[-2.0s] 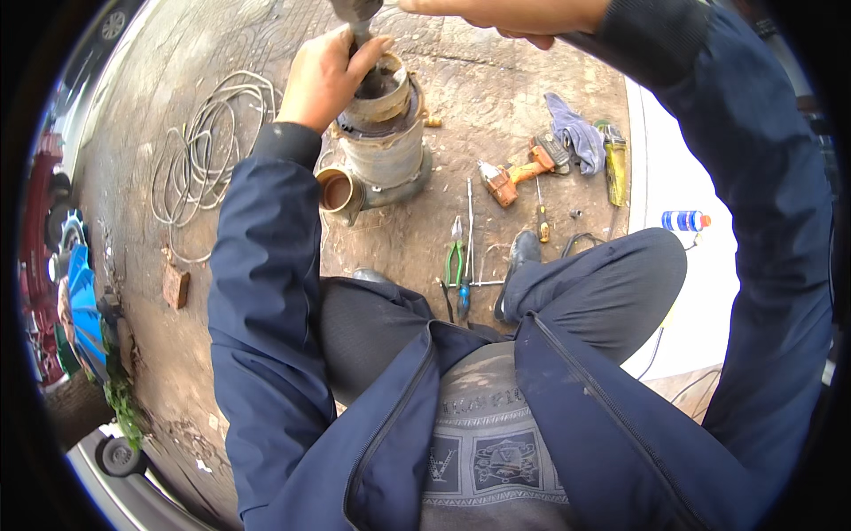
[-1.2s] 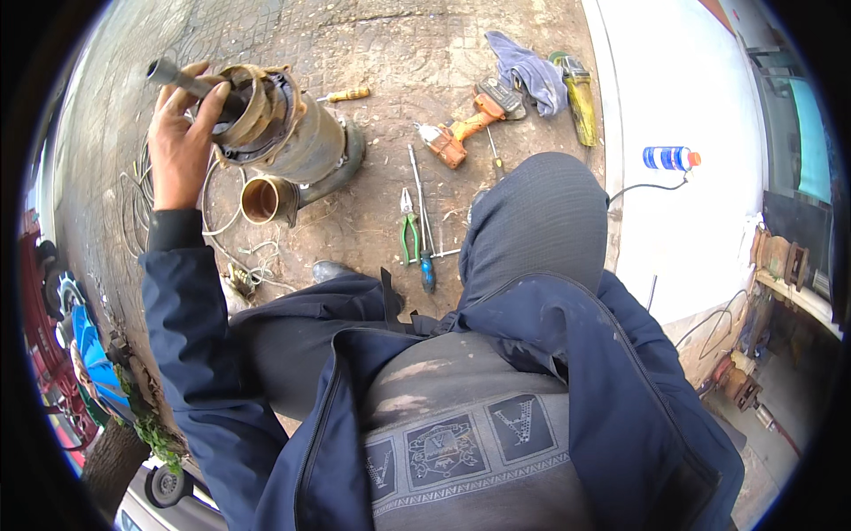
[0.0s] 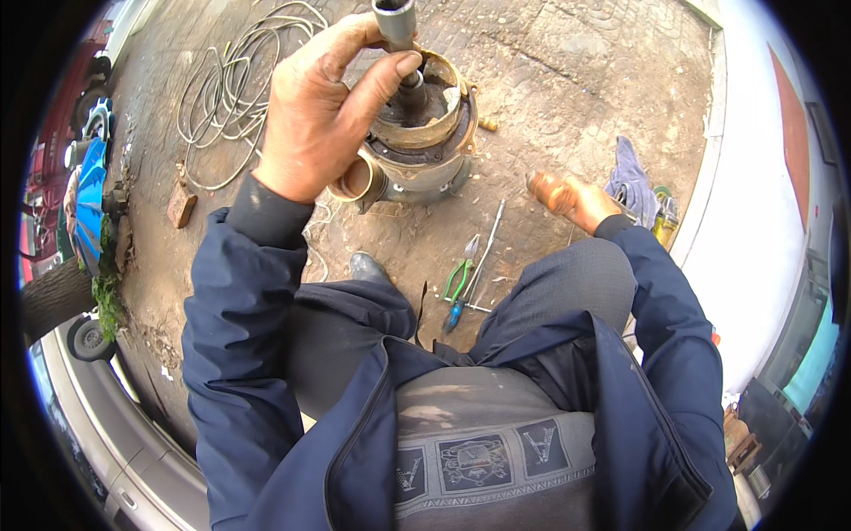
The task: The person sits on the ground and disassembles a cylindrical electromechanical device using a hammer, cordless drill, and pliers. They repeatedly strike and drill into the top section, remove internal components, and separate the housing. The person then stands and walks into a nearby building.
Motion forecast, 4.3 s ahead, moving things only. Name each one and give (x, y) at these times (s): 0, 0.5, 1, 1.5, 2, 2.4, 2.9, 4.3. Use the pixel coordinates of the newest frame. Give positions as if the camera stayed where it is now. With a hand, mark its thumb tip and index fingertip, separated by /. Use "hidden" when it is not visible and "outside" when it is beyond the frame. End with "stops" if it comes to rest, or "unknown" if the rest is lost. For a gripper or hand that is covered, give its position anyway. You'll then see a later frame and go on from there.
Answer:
orange cordless impact driver: (558, 196) (627, 153) (527, 201) (512, 251) (512, 251) (512, 251) (512, 251) (547, 61)
long steel socket tube: (399, 37) (407, 21) (423, 29) (406, 39) (384, 36) (318, 57) (592, 111) (598, 268)
left hand: (395, 64)/(399, 36) (419, 47)/(411, 31) (426, 93)/(414, 60) (446, 84)/(432, 52) (444, 84)/(435, 46) (447, 83)/(437, 53) (446, 88)/(433, 65) (461, 123)/(412, 22)
right hand: (559, 206)/(556, 180) (594, 149)/(602, 115) (529, 213)/(543, 195) outside (376, 1)/outside outside (573, 36)/(578, 37) (516, 90)/(543, 95)

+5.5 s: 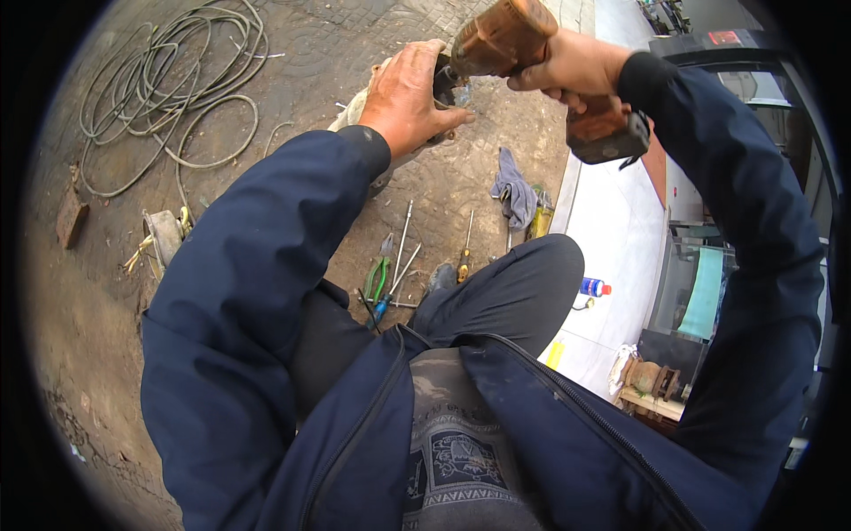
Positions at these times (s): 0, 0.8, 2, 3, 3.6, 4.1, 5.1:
orange cordless impact driver: (543, 66) (529, 82) (562, 89) (559, 181) (462, 249) (436, 255) (423, 277)
black impact socket: (448, 73) (435, 78) (464, 60) (508, 113) (396, 263) (379, 268) hidden
left hand: (461, 107)/(443, 41) (454, 113)/(431, 39) (451, 115)/(426, 46) (463, 130)/(466, 36) (422, 275)/(419, 249) (399, 280)/(391, 257) (391, 299)/(380, 277)
right hand: (510, 87)/(530, 85) (496, 99)/(520, 105) (529, 101)/(544, 111) (545, 190)/(526, 174) (457, 281)/(442, 242) (443, 276)/(431, 226) (425, 298)/(415, 262)

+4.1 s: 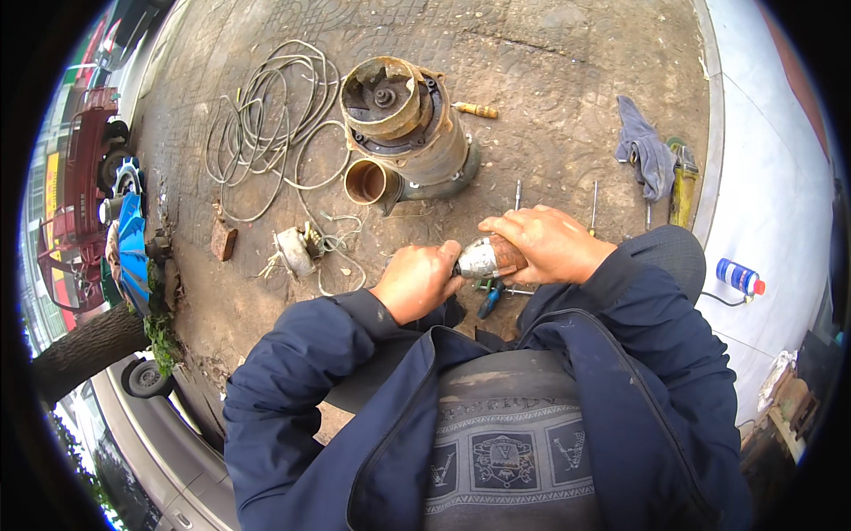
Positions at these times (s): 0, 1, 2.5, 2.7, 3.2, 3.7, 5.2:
orange cordless impact driver: (497, 256) (483, 281) (566, 143) (563, 149) (557, 155) stops
black impact socket: (453, 267) hidden (355, 231) (333, 223) (304, 105) (366, 101) (364, 83)
left hand: (460, 282)/(448, 260) (464, 298)/(454, 276) (363, 236)/(369, 234) (345, 223)/(344, 226) (302, 116)/(297, 88) (356, 117)/(357, 88) (365, 102)/(368, 69)
right hand: (511, 277)/(486, 225) (496, 300)/(476, 264) (536, 176)/(533, 142) (529, 169)/(527, 155) (518, 234)/(513, 199) (527, 241)/(529, 218) (565, 204)/(572, 191)

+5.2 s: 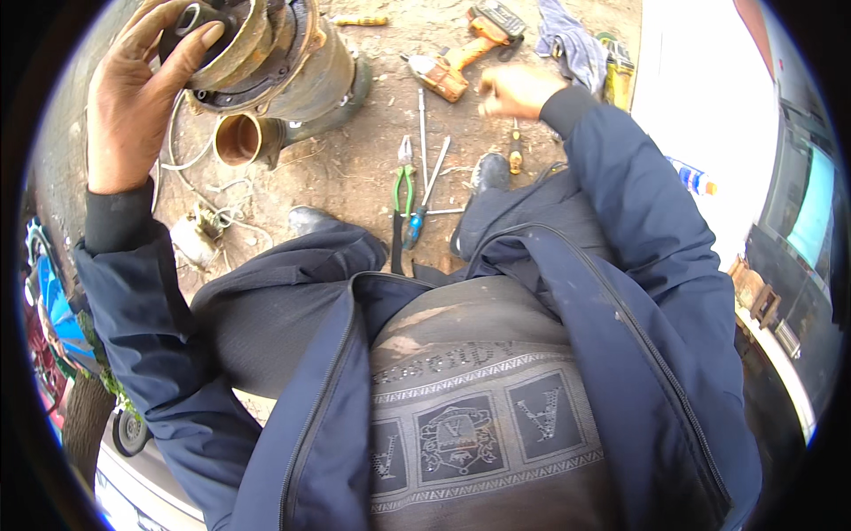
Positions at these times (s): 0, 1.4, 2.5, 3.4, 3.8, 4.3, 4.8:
black impact socket: (197, 23) hidden hidden hidden hidden hidden (308, 107)
short chrome socket: hidden outside (175, 46) (185, 34) (204, 11) (207, 18) (199, 19)
left hand: (200, 45)/(202, 3) (391, 189)/(379, 179) (374, 214)/(371, 208) (373, 191)/(367, 186) (370, 193)/(364, 188) (355, 182)/(350, 164) (309, 137)/(291, 93)
right hand: (484, 108)/(489, 93) outside (235, 12)/outside outside (236, 9)/outside (241, 14)/outside outside

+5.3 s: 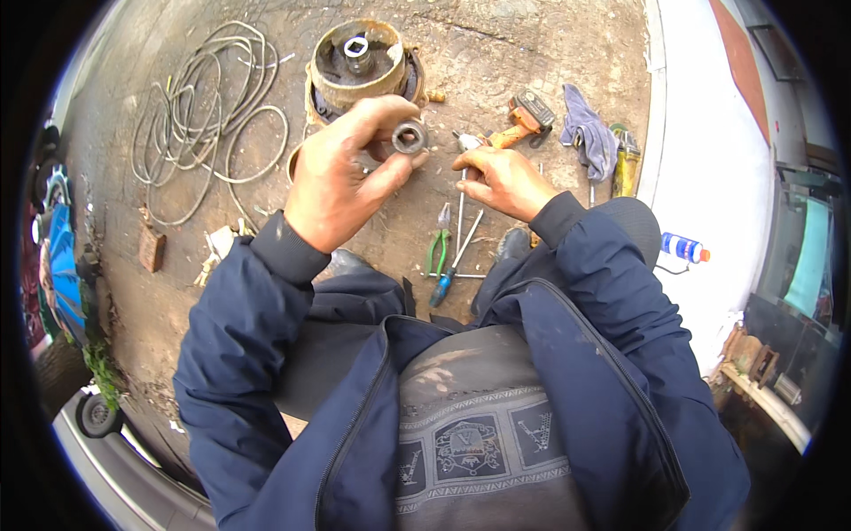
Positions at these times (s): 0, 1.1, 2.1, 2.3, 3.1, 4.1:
black impact socket: (408, 138) (267, 43) (291, 41) (310, 46) (345, 60) (355, 54)
short chrome socket: (356, 50) (356, 50) (359, 17) (452, 31) hidden (501, 190)
left hand: (411, 156)/(411, 111) (234, 44)/(275, 40) (285, 52)/(276, 27) (308, 59)/(299, 31) (344, 63)/(337, 43) (364, 70)/(364, 36)
right hand: (464, 190)/(462, 170) (460, 211)/(460, 189) (367, 17)/(381, 4) (470, 43)/(474, 30) (525, 199)/(523, 189) (510, 181)/(517, 171)

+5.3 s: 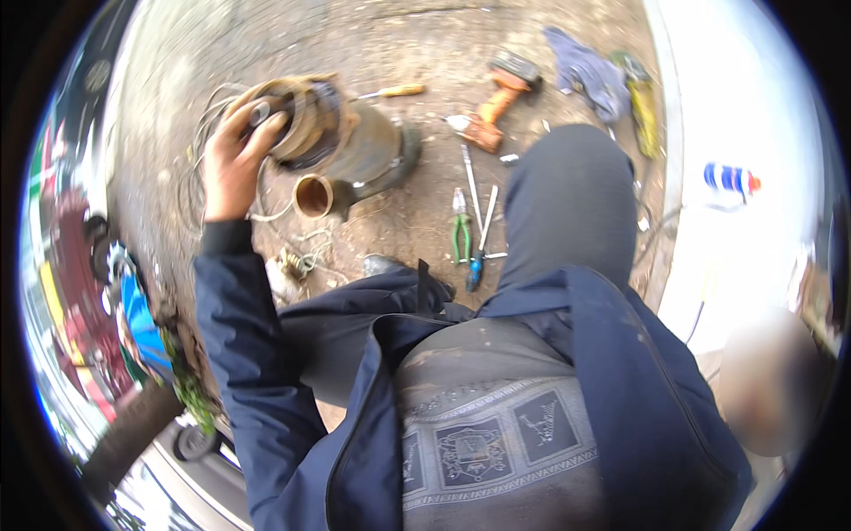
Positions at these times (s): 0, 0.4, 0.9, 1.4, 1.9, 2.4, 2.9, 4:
steel hammer with yellow handle: hidden hidden (344, 14) (251, 73) (263, 85) (257, 85) (246, 78) (469, 191)
black impact socket: (263, 112) (269, 112) (278, 105) (278, 103) (287, 109) (280, 111) (280, 111) (273, 100)
left hand: (276, 121)/(271, 105) (287, 121)/(296, 101) (292, 116)/(292, 94) (296, 114)/(300, 94) (294, 118)/(297, 95) (310, 143)/(296, 91) (308, 141)/(292, 94) (285, 108)/(281, 83)
right hand: (591, 274)/(599, 266) (612, 241)/(618, 236) (382, 65)/(398, 29) (295, 111)/(321, 78) (297, 103)/(330, 72) (292, 101)/(320, 72) (278, 98)/(305, 59) (505, 185)/(510, 177)

